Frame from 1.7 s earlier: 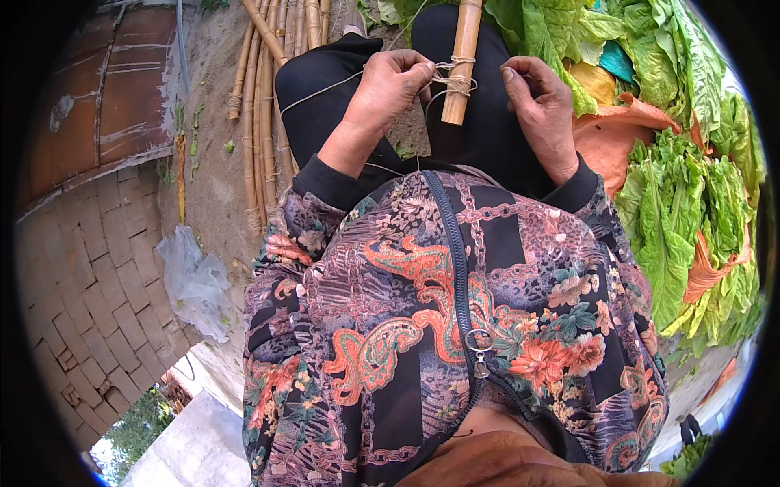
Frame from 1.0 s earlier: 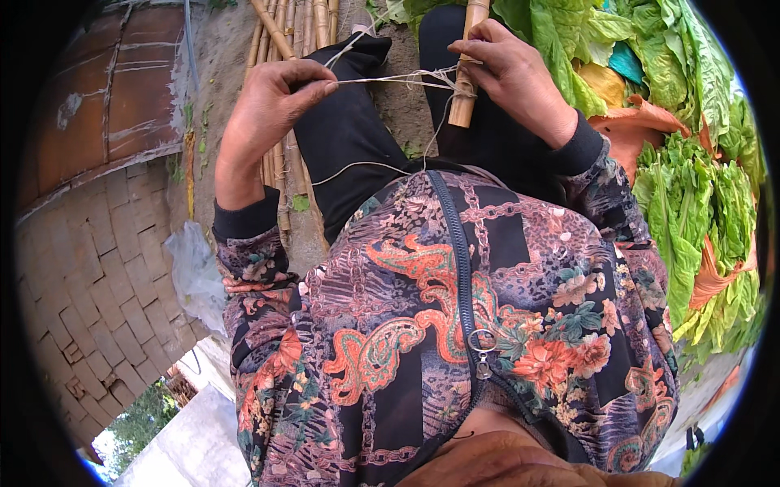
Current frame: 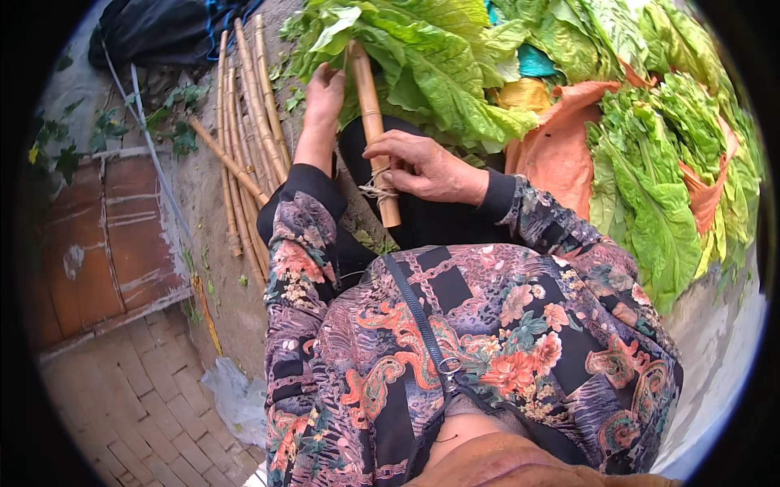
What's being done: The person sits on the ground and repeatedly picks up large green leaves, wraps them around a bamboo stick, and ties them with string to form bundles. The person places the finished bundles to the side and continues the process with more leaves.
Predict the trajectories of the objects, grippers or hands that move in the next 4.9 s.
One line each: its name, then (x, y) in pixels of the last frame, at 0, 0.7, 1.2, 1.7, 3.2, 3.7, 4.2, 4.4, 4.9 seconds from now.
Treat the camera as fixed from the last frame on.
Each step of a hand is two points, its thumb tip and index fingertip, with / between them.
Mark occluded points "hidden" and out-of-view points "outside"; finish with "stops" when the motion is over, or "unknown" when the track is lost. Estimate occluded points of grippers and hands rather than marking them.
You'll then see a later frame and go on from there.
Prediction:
bamboo stick: (374, 136) (430, 164) stops
thin beige string: (375, 191) (346, 239) (349, 231) (364, 213) (394, 247) (364, 241) stops
bunch of large green leaves: hidden (661, 225) (616, 181) (470, 124) (499, 132) (478, 156) stops
bunch of large green leaves: hidden hidden hidden hidden (683, 213) (682, 242) (576, 227) (565, 247) (555, 229)
left hand: (343, 71)/(332, 62) (354, 85)/(352, 68) (392, 89)/(387, 79) (381, 101)/(387, 92) (372, 71)/(367, 69) (360, 90)/(362, 79) stops
right hand: (395, 167)/(375, 149) (630, 190)/(640, 178) (586, 147)/(594, 133) (454, 93)/(454, 86) (356, 88)/(362, 82) (659, 175)/(672, 176) (603, 181)/(613, 182) (660, 163)/(676, 161) (568, 190)/(584, 178)

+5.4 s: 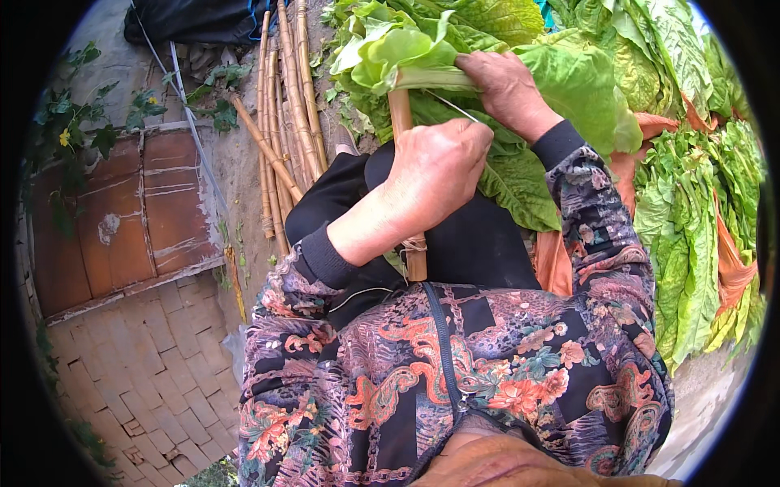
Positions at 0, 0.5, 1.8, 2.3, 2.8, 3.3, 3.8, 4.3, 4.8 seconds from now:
thin beige string: (412, 246) (379, 236) (401, 250) (400, 249) (400, 243) (400, 248) (396, 242) (394, 241) (406, 235)
bunch of large green leaves: (548, 85) (518, 119) (505, 138) stops
broad pale green leaf: hidden hidden (699, 301) (705, 290) (642, 323) (622, 290) (622, 290) (638, 317) (576, 179)
left hand: (470, 137)/(470, 128) (366, 111)/(373, 110) (404, 135)/(407, 131) (404, 134)/(408, 127) (409, 130)/(412, 123) (406, 134)/(410, 125) (407, 127)/(409, 118) (409, 130)/(410, 122) (442, 145)/(424, 109)
right hand: (485, 84)/(467, 62) (427, 92)/(434, 69) (677, 220)/(707, 198) (686, 235)/(703, 218) (580, 274)/(600, 249) (702, 222)/(707, 205) (686, 316)/(700, 302) (589, 265)/(592, 260) (503, 148)/(510, 135)

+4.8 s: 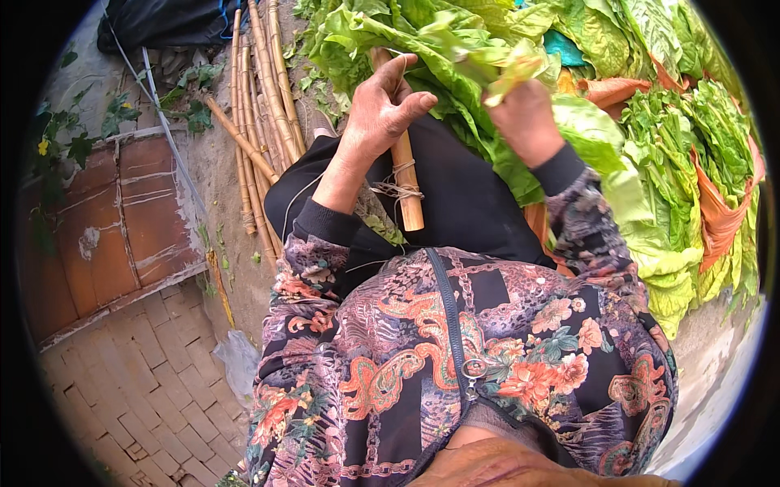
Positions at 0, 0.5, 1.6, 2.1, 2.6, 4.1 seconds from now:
thin beige string: (400, 191) (412, 198) (391, 213) (391, 206) (393, 204) (401, 200)
broad pale green leaf: (567, 122) (513, 136) (509, 138) (509, 138) (509, 138) hidden
bunch of yellow-green leaves: hidden hidden (651, 268) (646, 270) (654, 268) (520, 153)
left hand: (431, 92)/(410, 64) (381, 99)/(388, 96) (441, 97)/(444, 96) (440, 92)/(441, 90) (443, 94)/(445, 91) (475, 114)/(473, 78)
right hand: (491, 99)/(496, 86) (473, 119)/(462, 108) (583, 220)/(588, 215) (581, 236)/(589, 224) (599, 222)/(605, 216) (530, 147)/(510, 126)

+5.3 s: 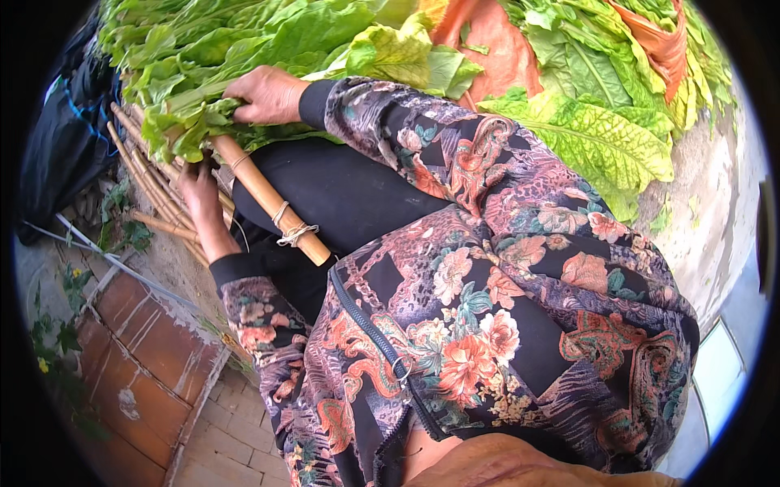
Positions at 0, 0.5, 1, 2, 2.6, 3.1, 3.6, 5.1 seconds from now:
thin beige string: (295, 233) (293, 233) (287, 239) (288, 223) (249, 297) (247, 300) (245, 322) (319, 232)
bunch of yellow-green leaves: (329, 61) (252, 55) (252, 55) (252, 55) (252, 55) (252, 55) (252, 55) hidden
bunch of veined yellow-green leaves: (591, 140) (598, 143) (592, 127) (302, 135) (276, 164) (240, 216) (259, 184) (291, 65)
left hand: (206, 154)/(208, 147) (248, 138)/(237, 119) (240, 144)/(228, 126) (297, 132)/(287, 113) (305, 153)/(283, 132) (282, 171)/(253, 149) (279, 185)/(246, 157) (204, 150)/(204, 151)
right hand: (239, 117)/(230, 93) (509, 130)/(503, 111) (542, 79)/(552, 69) (370, 92)/(345, 67) (312, 102)/(308, 100) (324, 179)/(298, 170) (364, 150)/(336, 134) (256, 127)/(250, 116)

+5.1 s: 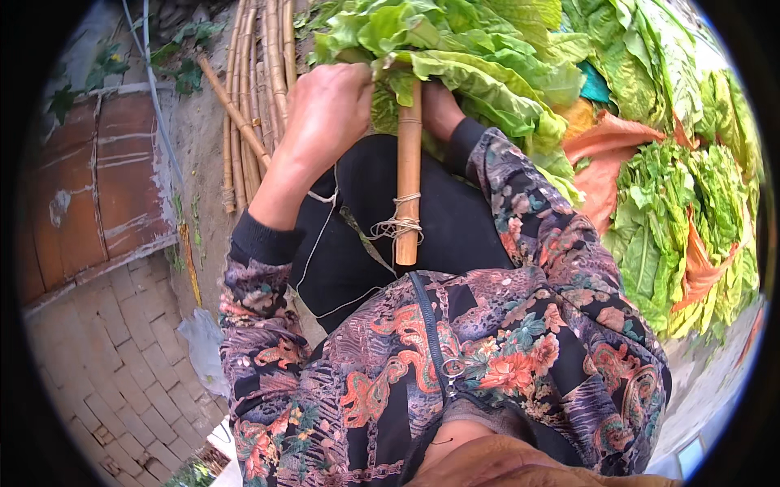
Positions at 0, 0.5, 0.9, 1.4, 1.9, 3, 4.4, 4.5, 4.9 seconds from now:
thin beige string: (397, 228) (387, 222) (384, 219) (379, 220) (371, 216) (397, 198) (415, 142) (418, 135) (344, 199)
bunch of veined yellow-green leaves: (481, 91) (514, 116) (520, 120) (520, 120) (520, 120) hidden hidden hidden hidden
bunch of crinkled green leaves: hidden (630, 289) (619, 302) (648, 293) (654, 279) (516, 117) (491, 86) stops
long green leaf: hidden hidden hidden hidden hidden (642, 240) (594, 258) (603, 248) (578, 231)
left hand: (363, 82)/(359, 81) (377, 118)/(383, 114) (392, 102)/(395, 96) (391, 97)/(393, 90) (387, 96)/(388, 88) (366, 99)/(373, 93) (423, 165)/(430, 157) (426, 163)/(432, 154) (432, 154)/(435, 142)
right hand: (394, 101)/(394, 88) (384, 124)/(379, 99) (559, 256)/(568, 243) (632, 237)/(639, 235) (649, 228)/(658, 221) (425, 95)/(424, 72) (615, 203)/(629, 202) (620, 209)/(630, 206) (590, 186)/(600, 170)

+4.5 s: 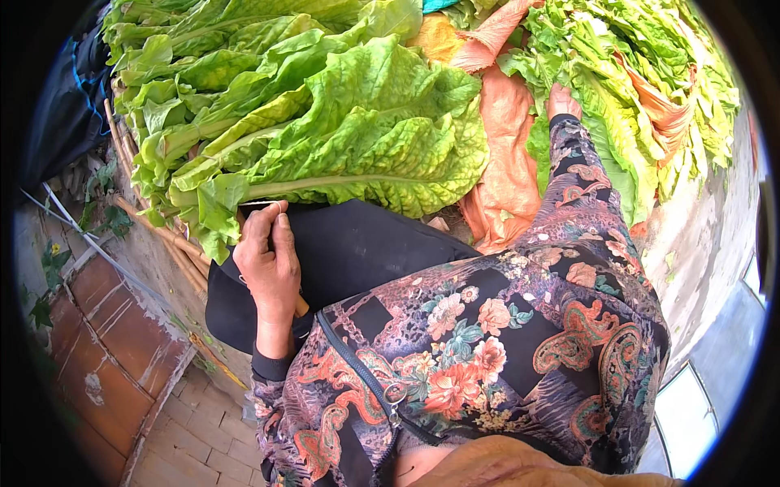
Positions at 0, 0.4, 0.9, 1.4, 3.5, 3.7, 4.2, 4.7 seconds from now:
bamboo stick: (300, 306) (300, 306) (300, 306) (300, 306) (259, 238) (260, 261) stops
thin beige string: (258, 203) (248, 283) (282, 261) (317, 255) (273, 274) (278, 296) (271, 296) (268, 295)
long green leaf: (548, 146) (501, 154) (405, 171) (370, 148) (412, 139) stops
left hand: (279, 220)/(280, 209) (283, 206)/(281, 192) (239, 219)/(243, 210) (232, 222)/(233, 215) (237, 220)/(239, 222) (223, 239)/(227, 237) (229, 237)/(233, 237) (229, 248)/(221, 238)
right hand: (545, 98)/(554, 89) (486, 103)/(489, 81) (324, 133)/(310, 130) (252, 167)/(246, 169) (284, 266)/(273, 260) (417, 110)/(414, 73) (593, 89)/(605, 77) (583, 133)/(616, 104)

